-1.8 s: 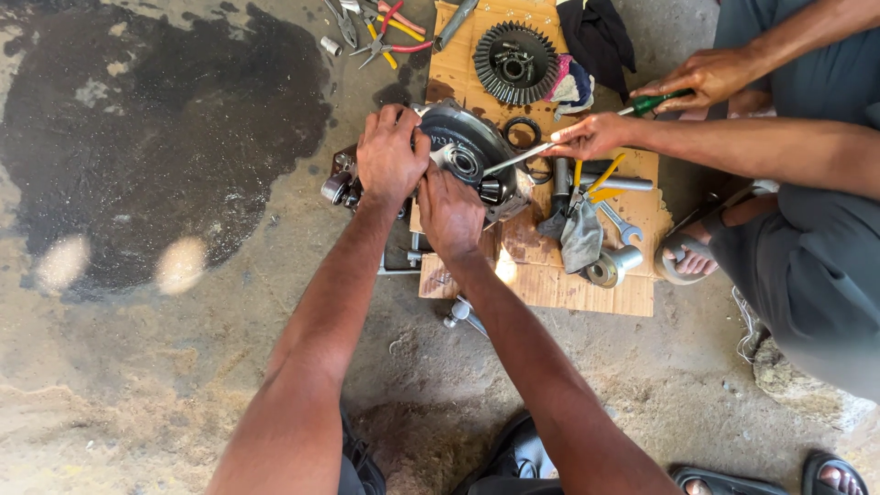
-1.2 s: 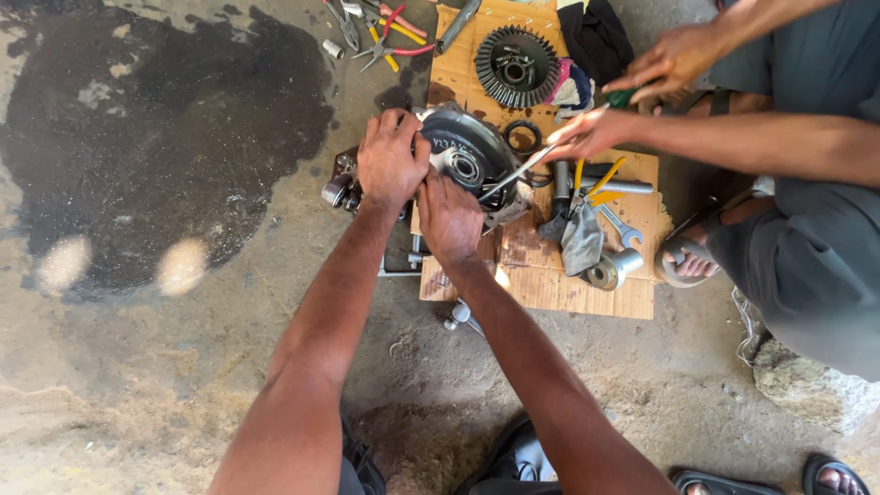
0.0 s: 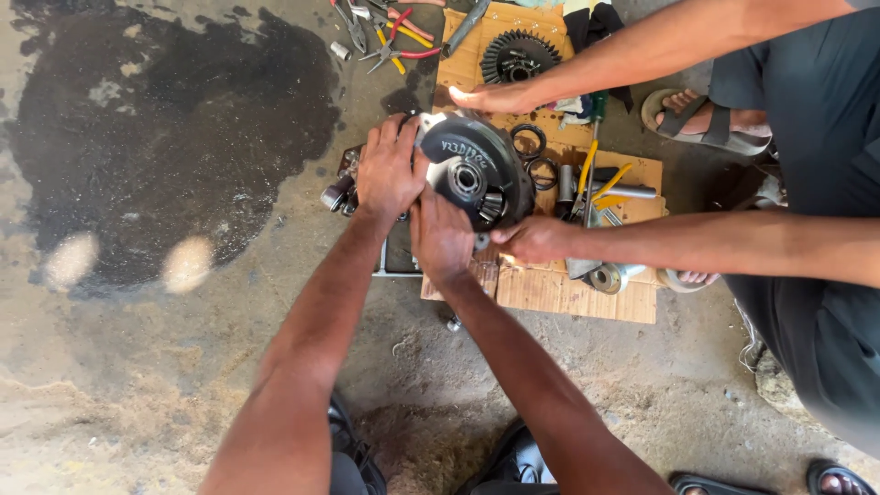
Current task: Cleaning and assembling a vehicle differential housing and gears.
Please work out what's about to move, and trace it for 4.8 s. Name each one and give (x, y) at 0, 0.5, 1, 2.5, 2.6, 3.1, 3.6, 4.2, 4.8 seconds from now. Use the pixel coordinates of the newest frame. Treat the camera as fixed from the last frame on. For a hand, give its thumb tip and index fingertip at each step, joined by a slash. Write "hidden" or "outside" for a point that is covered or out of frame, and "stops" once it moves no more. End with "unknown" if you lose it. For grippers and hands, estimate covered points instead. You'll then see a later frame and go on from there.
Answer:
metal differential housing: (459, 173) (465, 189) (461, 192) stops
left hand: (420, 151)/(415, 118) (425, 173)/(409, 123) (420, 172)/(403, 120) stops
right hand: (413, 208)/(424, 182) (401, 239)/(421, 201) (412, 256)/(420, 213) (410, 272)/(404, 221) (410, 270)/(407, 220) (407, 262)/(412, 215) (395, 259)/(409, 211) stops

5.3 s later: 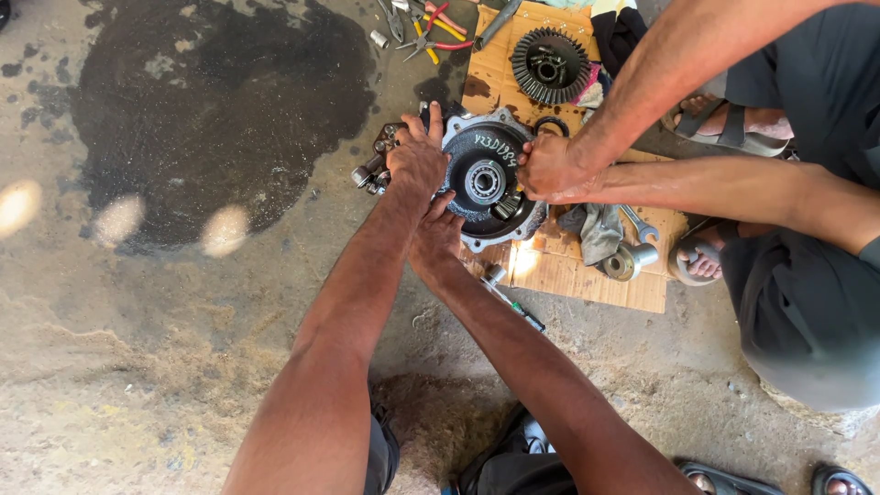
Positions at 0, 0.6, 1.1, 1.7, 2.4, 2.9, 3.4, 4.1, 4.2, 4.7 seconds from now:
right hand: (411, 234)/(434, 194) (412, 232)/(436, 194) (412, 236)/(436, 192) (429, 235)/(435, 195) (431, 240)/(437, 198) (426, 223)/(425, 207) (426, 204)/(431, 202) (431, 191)/(434, 196) stops

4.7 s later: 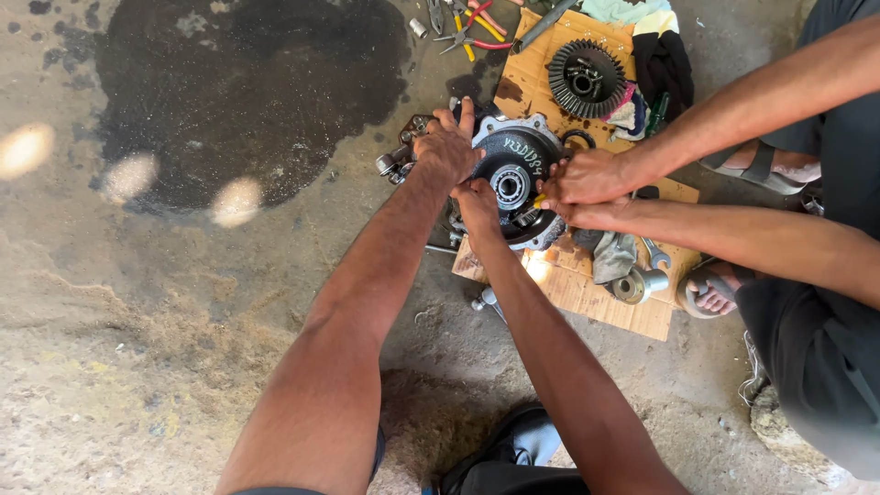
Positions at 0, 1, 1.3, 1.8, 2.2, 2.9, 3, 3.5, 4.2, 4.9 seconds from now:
metal differential housing: (502, 183) (502, 184) (500, 183) (508, 185) (520, 182) (500, 147) (501, 140) (495, 151) (492, 154) (483, 166)
yellow hacksaw blade scraper: (647, 218) (647, 218) (647, 218) (647, 218) hidden hidden hidden hidden (610, 155) (502, 66)
left hand: (485, 154)/(465, 100) (484, 153)/(463, 100) (484, 152)/(461, 98) (486, 152)/(465, 100) (502, 144)/(478, 92) (491, 67)/(482, 75) (490, 61)/(482, 69) (483, 71)/(478, 80) (478, 59)/(472, 70) (394, 55)/(393, 60)
right hand: (453, 188)/(456, 188) (456, 201)/(455, 191) (445, 199)/(454, 191) (521, 245)/(528, 247) (624, 250)/(628, 252) (628, 179)/(617, 159) (638, 180)/(621, 172) (547, 274)/(520, 264) (586, 181)/(580, 178) (498, 76)/(505, 85)

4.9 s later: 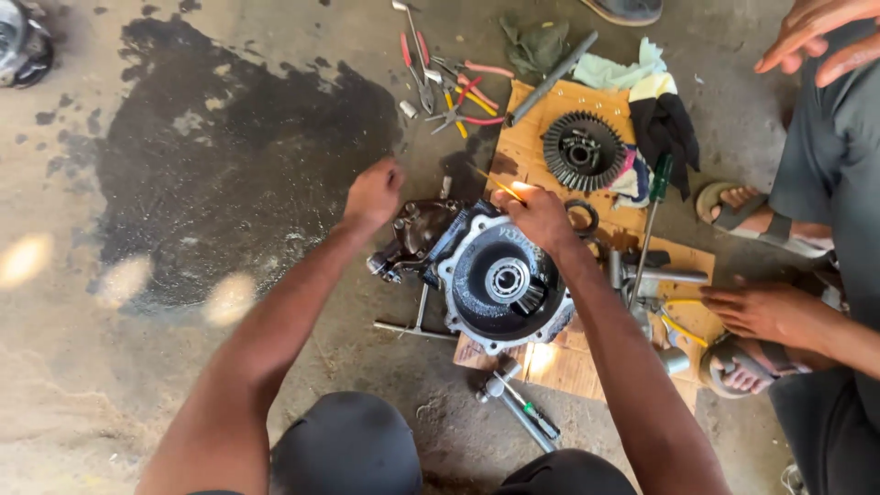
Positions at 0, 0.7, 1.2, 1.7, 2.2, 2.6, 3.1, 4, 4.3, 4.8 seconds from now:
metal differential housing: (492, 274) (465, 279) (461, 281) (459, 272) (469, 283) (505, 265) (517, 253) (508, 252) (508, 257) (522, 268)
yellow hacksaw blade scraper: (500, 187) (479, 231) (464, 263) (487, 282) (512, 304) (549, 329) (549, 238) (536, 240) (542, 233) (578, 214)
left hand: (400, 175)/(400, 177) (413, 196)/(404, 195) (416, 192)/(409, 196) (420, 181)/(406, 183) (415, 193)/(401, 202) (510, 169)/(489, 171) (510, 143)/(509, 143) (469, 247)/(456, 245) (466, 255)/(452, 253) (472, 254)/(450, 257)
right hand: (498, 195)/(505, 196) (484, 220)/(490, 221) (470, 276)/(474, 228) (501, 277)/(504, 257) (517, 291)/(525, 266) (542, 299)/(566, 293) (552, 249)/(568, 244) (540, 254)/(559, 237) (541, 241)/(563, 235) (554, 223)/(587, 208)

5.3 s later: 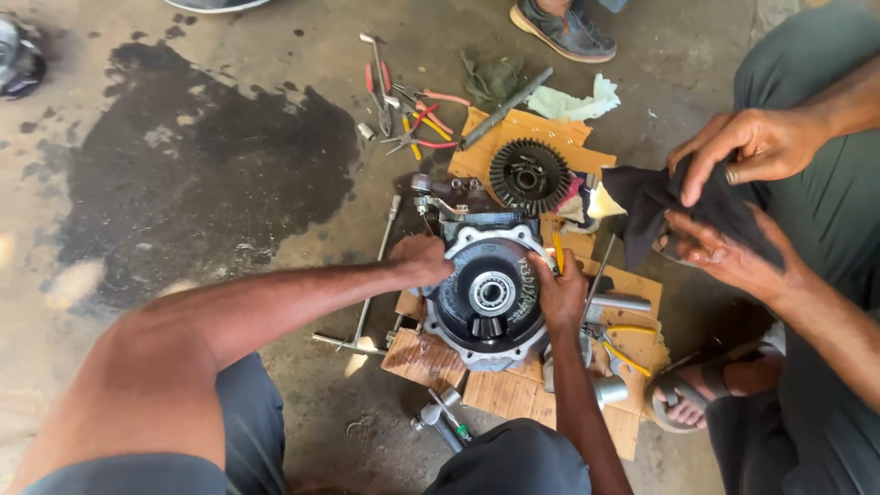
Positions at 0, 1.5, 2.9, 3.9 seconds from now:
metal differential housing: (488, 286) (460, 256) (458, 237) (454, 248)
yellow hacksaw blade scraper: (558, 252) (516, 222) (540, 285) (531, 208)
left hand: (447, 267)/(429, 265) (437, 308)/(438, 305) (463, 255)/(465, 255) (428, 181)/(449, 170)
right hand: (530, 255)/(552, 252) (501, 228)/(522, 226) (542, 287)/(519, 281) (512, 202)/(508, 209)

